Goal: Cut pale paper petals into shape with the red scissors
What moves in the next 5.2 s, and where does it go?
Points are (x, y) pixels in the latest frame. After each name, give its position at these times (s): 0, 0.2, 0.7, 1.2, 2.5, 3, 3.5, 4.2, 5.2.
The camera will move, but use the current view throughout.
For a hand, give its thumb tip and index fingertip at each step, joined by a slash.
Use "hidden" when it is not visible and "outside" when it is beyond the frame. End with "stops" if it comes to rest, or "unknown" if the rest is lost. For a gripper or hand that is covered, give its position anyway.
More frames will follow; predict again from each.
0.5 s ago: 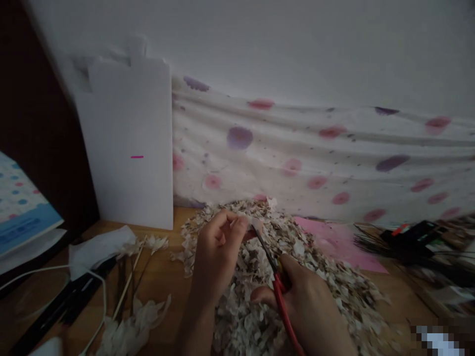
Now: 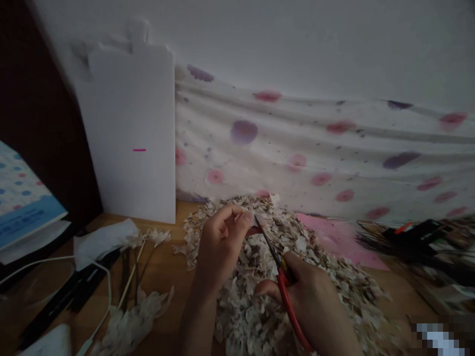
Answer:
red-handled scissors: (281, 271) (282, 270) (282, 269) (283, 269) (328, 269) (403, 281) (329, 255) (302, 271) (303, 273)
pale paper petal: (253, 220) (252, 220) (253, 222) (257, 217) (262, 206) (321, 252) (293, 235) (285, 234) (279, 236)
left hand: (253, 211)/(253, 224) (253, 211)/(253, 224) (257, 213)/(251, 225) (256, 214)/(256, 224) (262, 210)/(261, 208) (319, 242)/(314, 251) (283, 223)/(290, 223) (287, 225)/(280, 225) (282, 224)/(273, 224)
right hand: (255, 268)/(288, 285) (256, 268)/(291, 286) (255, 276)/(291, 283) (259, 268)/(292, 285) (304, 284)/(312, 281) (328, 256)/(353, 286) (318, 292)/(289, 254) (298, 311)/(293, 284) (285, 288)/(304, 293)

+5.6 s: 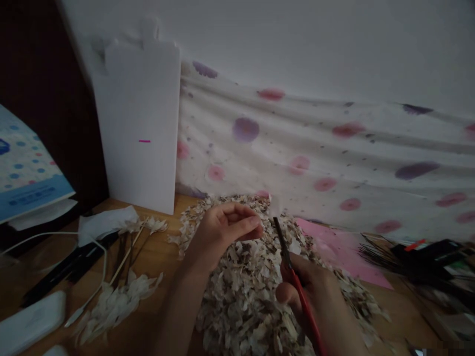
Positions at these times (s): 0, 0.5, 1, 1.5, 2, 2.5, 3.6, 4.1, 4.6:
red-handled scissors: (291, 271) (283, 269) (274, 267) (276, 267) (299, 259) (275, 262) (277, 266) (299, 262) (291, 262)
pale paper petal: (263, 226) (259, 228) (256, 229) (257, 235) (258, 213) (268, 223) (267, 222) (269, 221) (275, 232)
left hand: (262, 215)/(255, 219) (260, 217)/(255, 224) (257, 223)/(254, 227) (260, 230)/(257, 229) (254, 209)/(253, 211) (258, 217)/(265, 217) (260, 216)/(263, 215) (262, 209)/(261, 215) (273, 216)/(272, 224)
right hand: (273, 284)/(295, 291) (252, 275)/(290, 286) (266, 293)/(266, 283) (265, 299)/(272, 284) (281, 282)/(268, 268) (275, 310)/(250, 265) (276, 299)/(248, 272) (283, 268)/(281, 288) unknown

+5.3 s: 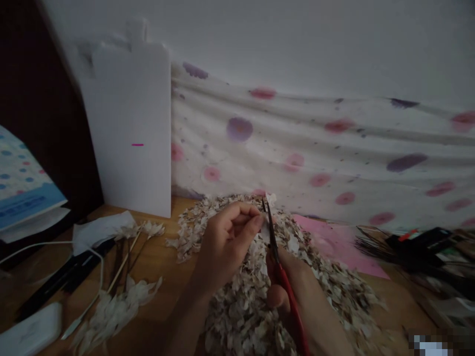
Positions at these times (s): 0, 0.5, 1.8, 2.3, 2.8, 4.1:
red-handled scissors: (277, 259) (294, 265) (348, 256) hidden hidden (256, 295)
pale paper petal: (264, 226) (265, 225) (278, 235) (227, 243) (185, 257) (240, 232)
left hand: (265, 215)/(263, 220) (265, 213)/(262, 219) (278, 228)/(276, 231) (224, 241)/(225, 241) (174, 261)/(178, 255) (232, 229)/(235, 229)
right hand: (273, 296)/(268, 279) (288, 287)/(284, 285) (301, 236)/(303, 255) unknown

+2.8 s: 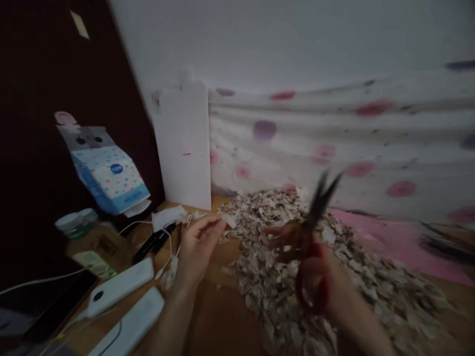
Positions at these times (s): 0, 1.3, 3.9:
pale paper petal: (229, 222) (265, 201) hidden
left hand: (224, 221)/(225, 222) (259, 198)/(262, 201) unknown

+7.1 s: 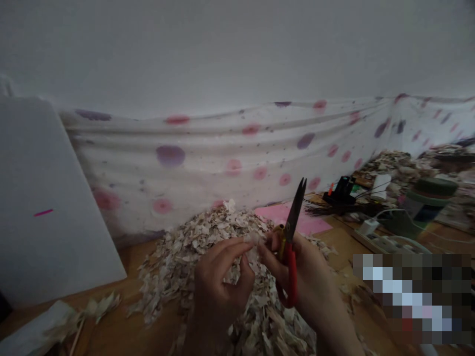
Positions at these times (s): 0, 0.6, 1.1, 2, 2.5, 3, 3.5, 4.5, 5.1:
red-handled scissors: (288, 247) (277, 246) (271, 253) (276, 249) (273, 246) (278, 243) (278, 238) (231, 271) (225, 273)
pale paper petal: (254, 245) (251, 245) (251, 248) (253, 247) (248, 248) (242, 249) (240, 239) (173, 231) (189, 232)
left hand: (244, 255)/(254, 250) (247, 249)/(246, 232) (243, 242)/(248, 247) (248, 249)/(246, 239) (240, 246)/(239, 242) (233, 239)/(231, 249) (233, 239)/(234, 234) (169, 234)/(169, 226) (186, 238)/(192, 224)
right hand: (257, 248)/(271, 252) (249, 254)/(263, 258) (250, 261)/(265, 266) (248, 261)/(267, 263) (254, 251)/(264, 257) (250, 249)/(268, 257) (245, 241)/(268, 251) (219, 296)/(222, 267) (199, 297)/(219, 282)

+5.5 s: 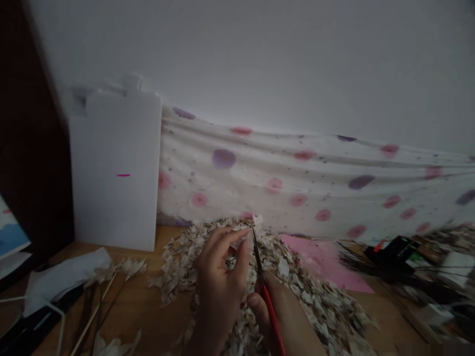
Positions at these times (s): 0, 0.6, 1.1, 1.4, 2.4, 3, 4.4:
red-handled scissors: (263, 287) (269, 288) (272, 291) (271, 291) (306, 273) (328, 278) (262, 281)
pale paper petal: (249, 238) (253, 244) (254, 245) (251, 243) (270, 267) (282, 273) (247, 250)
left hand: (246, 241)/(253, 235) (253, 246)/(258, 246) (256, 246)/(258, 251) (254, 243)/(253, 246) (271, 260)/(269, 262) (283, 277)/(277, 275) (248, 241)/(242, 239)
right hand: (243, 289)/(254, 303) (254, 287)/(256, 302) (252, 293)/(261, 307) (245, 291)/(265, 305) (306, 304)/(279, 274) (289, 265)/(300, 276) (250, 298)/(259, 295)

